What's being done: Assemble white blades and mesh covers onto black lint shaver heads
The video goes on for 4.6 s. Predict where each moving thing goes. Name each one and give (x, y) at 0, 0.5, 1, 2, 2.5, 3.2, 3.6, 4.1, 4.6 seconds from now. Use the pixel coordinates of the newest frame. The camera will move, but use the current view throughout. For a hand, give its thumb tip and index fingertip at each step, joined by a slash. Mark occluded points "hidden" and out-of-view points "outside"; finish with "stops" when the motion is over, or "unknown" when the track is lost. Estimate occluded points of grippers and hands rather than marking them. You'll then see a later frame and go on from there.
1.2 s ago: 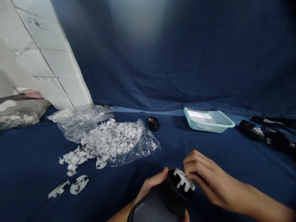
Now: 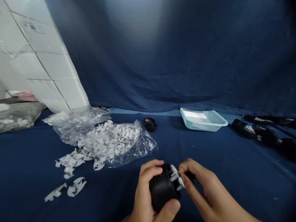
black lint shaver: (163, 187) (165, 191) (169, 192) (174, 196) (172, 188) (172, 189) (170, 187) (168, 184) (172, 181)
white blade rotor: (177, 177) (176, 180) (180, 184) (184, 189) (186, 184) (184, 184) (182, 183) (178, 179) (181, 174)
left hand: (176, 205)/(162, 171) (181, 210)/(164, 181) (183, 208)/(174, 192) (185, 217)/(173, 193) (184, 208)/(168, 172) (179, 205)/(170, 171) (174, 197)/(169, 171) (168, 187)/(165, 167) (177, 191)/(171, 168)
right hand: (183, 175)/(182, 183) (182, 179)/(180, 185) (185, 178)/(184, 191) (192, 184)/(194, 195) (199, 181)/(194, 187) (197, 189)/(188, 189) (196, 186)/(184, 187) (189, 179)/(179, 184) (189, 172)/(184, 178)

